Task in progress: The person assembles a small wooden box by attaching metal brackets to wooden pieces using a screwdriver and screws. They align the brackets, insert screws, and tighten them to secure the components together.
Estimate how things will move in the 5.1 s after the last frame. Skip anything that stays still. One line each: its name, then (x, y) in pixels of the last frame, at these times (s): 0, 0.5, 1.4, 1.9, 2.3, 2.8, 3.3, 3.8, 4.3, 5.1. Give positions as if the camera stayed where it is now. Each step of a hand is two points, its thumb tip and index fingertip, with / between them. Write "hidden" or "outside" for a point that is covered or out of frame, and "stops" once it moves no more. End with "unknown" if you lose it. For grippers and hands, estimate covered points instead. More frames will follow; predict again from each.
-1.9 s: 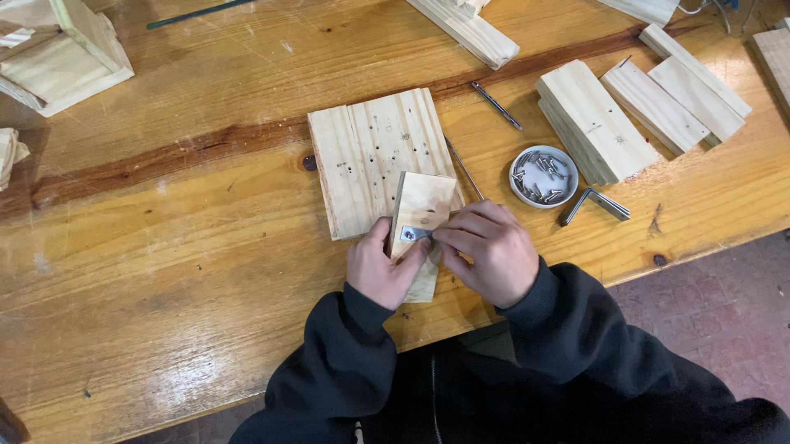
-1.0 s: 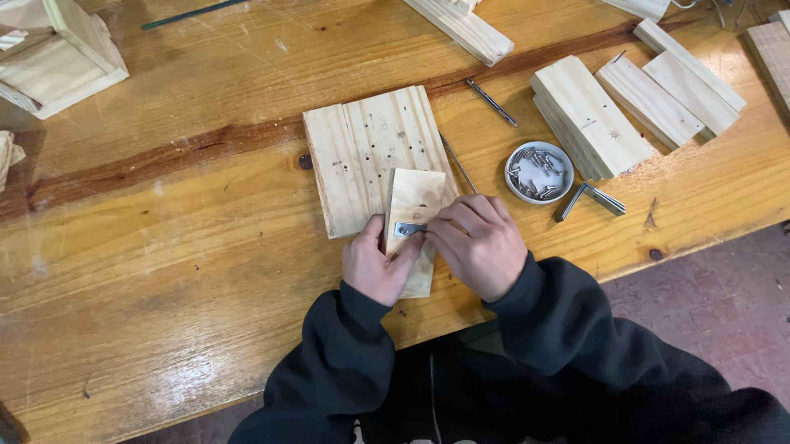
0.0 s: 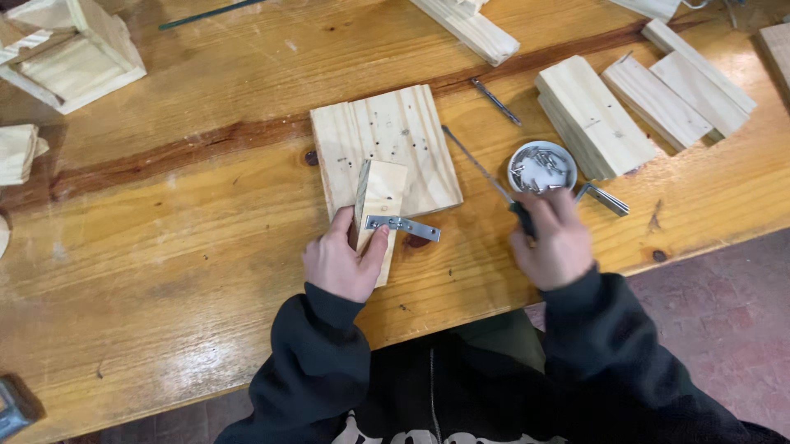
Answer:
black and green screwdriver: (505, 195) (484, 248) (497, 247) (499, 244) (499, 242) (499, 236) (498, 233) (494, 242) stops
left hand: (384, 230)/(365, 219) (370, 228)/(349, 226) (372, 228)/(351, 220) (375, 230)/(349, 214) (375, 229)/(350, 216) (376, 231)/(350, 214) (375, 231)/(349, 218) (375, 234)/(354, 208) (374, 238)/(355, 212) (375, 240)/(358, 215)
right hand: (517, 228)/(517, 202) (522, 257)/(516, 247) (512, 257)/(514, 240) (509, 255)/(513, 239) (509, 259)/(516, 242) (508, 256)/(512, 236) (503, 251)/(516, 231) (502, 255)/(511, 234) (503, 250)/(517, 242) (508, 251)/(511, 241)

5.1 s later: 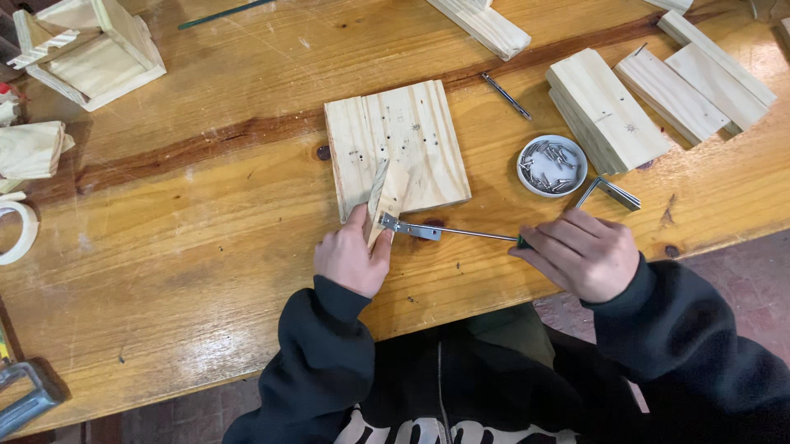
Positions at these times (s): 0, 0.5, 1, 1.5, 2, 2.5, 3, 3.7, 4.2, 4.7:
small wooden plank with metal L-bracket: (388, 218) (387, 218) (388, 219) (389, 219) (389, 220) (387, 218) (388, 219) (391, 225) (422, 233) (430, 243)
black and green screwdriver: (504, 238) (504, 238) (502, 241) (501, 243) (499, 246) (497, 247) (498, 247) (526, 239) (501, 182) (495, 178)
small silver screw: (396, 224) (396, 224) (396, 225) (396, 225) (397, 226) (394, 224) (397, 225) (402, 230) (434, 234) (440, 246)
left hand: (386, 236)/(370, 212) (385, 236)/(369, 210) (387, 237)/(371, 213) (387, 235)/(372, 212) (387, 236)/(374, 215) (384, 236)/(369, 211) (387, 236)/(372, 211) (386, 240)/(380, 217) (425, 241)/(419, 219) (432, 244)/(426, 235)
right hand: (518, 247)/(521, 237) (514, 247)/(519, 235) (509, 248)/(521, 237) (510, 249)/(522, 242) (510, 250)/(519, 245) (506, 258)/(513, 252) (504, 267)/(507, 233) (529, 262)/(521, 246) (506, 206)/(512, 193) (498, 201)/(506, 183)

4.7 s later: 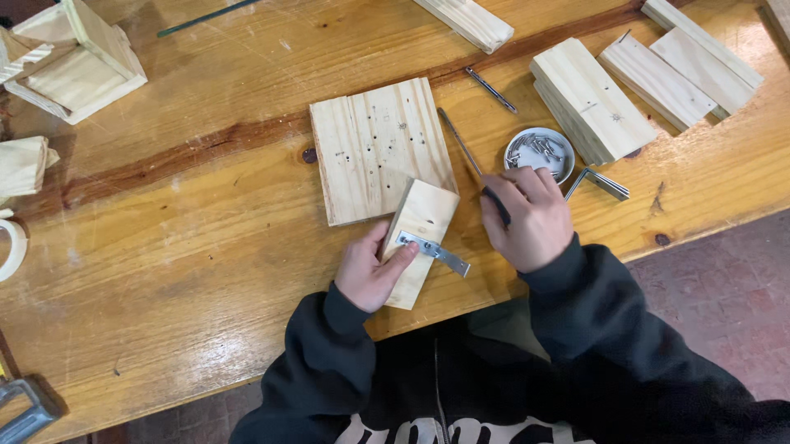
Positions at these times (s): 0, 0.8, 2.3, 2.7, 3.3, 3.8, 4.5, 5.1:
small wooden plank with metal L-bracket: (417, 243) (428, 221) (399, 168) (391, 171) (386, 172) (388, 172) (391, 172) (389, 166)
square wooden board with holes: (381, 150) (381, 150) (422, 238) stops
left hand: (419, 244)/(413, 235) (403, 214)/(401, 204) (433, 276)/(408, 243) (418, 240)/(410, 218) stops
right hand: (484, 197)/(490, 180) (441, 232)/(443, 200) (405, 173)/(407, 149) (394, 172)/(401, 154) (387, 172)/(397, 155) (397, 168)/(397, 154) (398, 171)/(401, 155) (551, 144)/(551, 126)

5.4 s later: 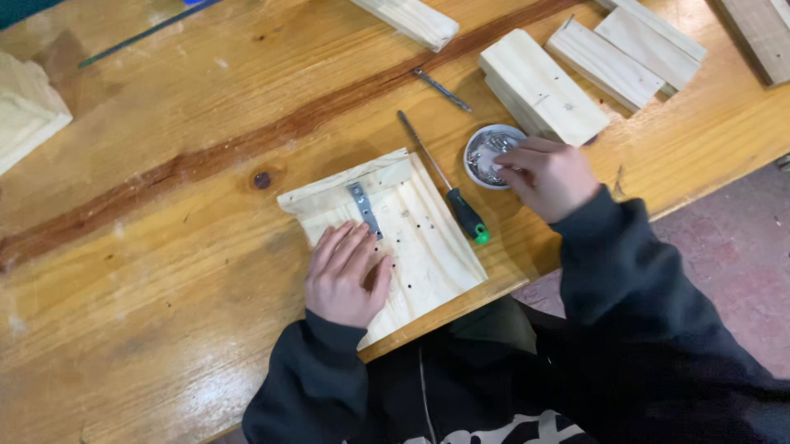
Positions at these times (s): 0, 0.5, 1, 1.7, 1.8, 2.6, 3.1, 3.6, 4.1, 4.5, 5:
black and green screwdriver: (447, 184) (447, 184) (447, 184) (447, 184) (447, 184) (447, 184) (447, 184) (447, 184) (450, 178) (479, 169) (400, 207)
small silver screw: hidden hidden hidden (383, 255) (378, 255) (374, 228) stops
left hand: (391, 257)/(376, 237) (387, 258)/(375, 238) (388, 257)/(376, 237) (387, 256)/(379, 236) (378, 254)/(379, 243) (373, 251)/(358, 238) (376, 253)/(366, 241) (379, 255)/(367, 242) (378, 251)/(368, 241) stops
right hand: (499, 166)/(498, 161) (483, 161)/(479, 154) (482, 156)/(487, 159) (389, 254)/(386, 251) (381, 259)/(384, 256) (379, 222)/(376, 223) (382, 224)/(377, 233) (428, 216)/(425, 208) (465, 219)/(474, 196) (515, 177)/(552, 146) (436, 192)/(439, 143)

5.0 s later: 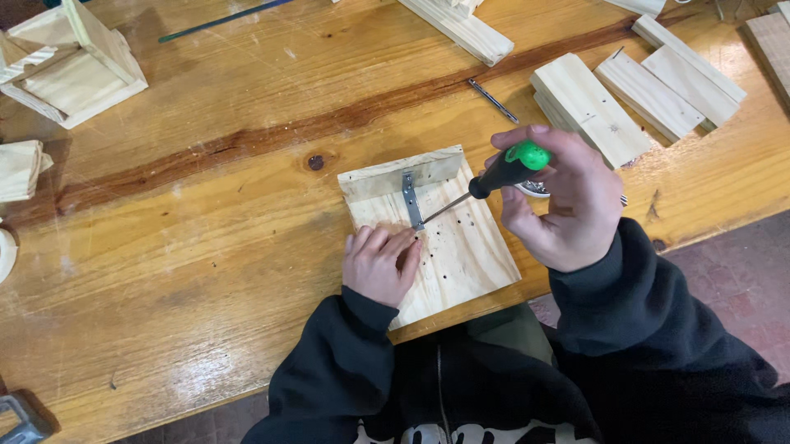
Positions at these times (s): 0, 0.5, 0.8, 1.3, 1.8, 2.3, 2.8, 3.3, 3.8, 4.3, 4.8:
black and green screwdriver: (479, 187) (474, 187) (473, 189) (450, 192) (452, 173) (455, 170) (452, 181) (453, 186) stops
left hand: (418, 241)/(412, 232) (418, 240)/(413, 232) (411, 239)/(405, 232) (407, 238)/(398, 231) stops
right hand: (509, 180)/(529, 132) (504, 179)/(511, 137) (503, 181)/(509, 139) (441, 202)/(465, 162) (435, 170)/(480, 128) (450, 151)/(486, 109) (435, 179)/(486, 136) (441, 174)/(491, 137) (457, 192)/(493, 153) (468, 184)/(467, 155) (451, 183)/(479, 148)

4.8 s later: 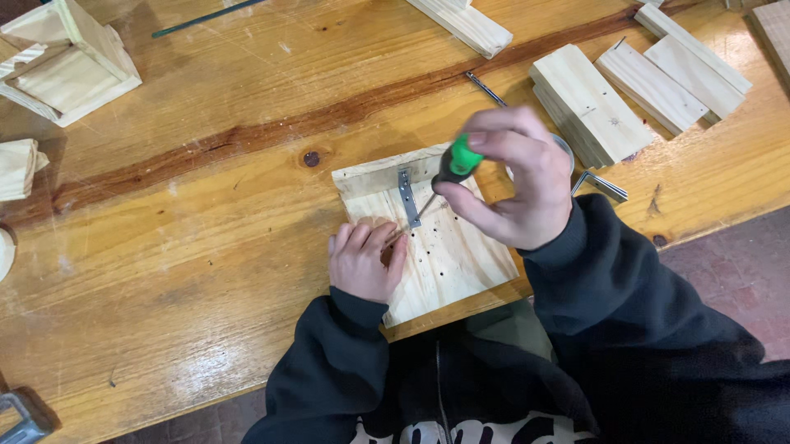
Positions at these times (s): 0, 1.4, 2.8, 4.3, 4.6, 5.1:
black and green screwdriver: (443, 184) (455, 179) (497, 183) stops
small silver screw: hidden hidden hidden (412, 232) (419, 195) (410, 194)
left hand: (405, 235)/(394, 230) (421, 237)/(395, 217) (431, 244)/(412, 221) (415, 242)/(411, 238) (407, 236)/(397, 224) (406, 236)/(395, 226)
right hand: (447, 181)/(475, 146) (435, 174)/(496, 140) (523, 200)/(540, 200) (417, 234)/(415, 236) (422, 194)/(422, 194) (419, 191)/(416, 196)

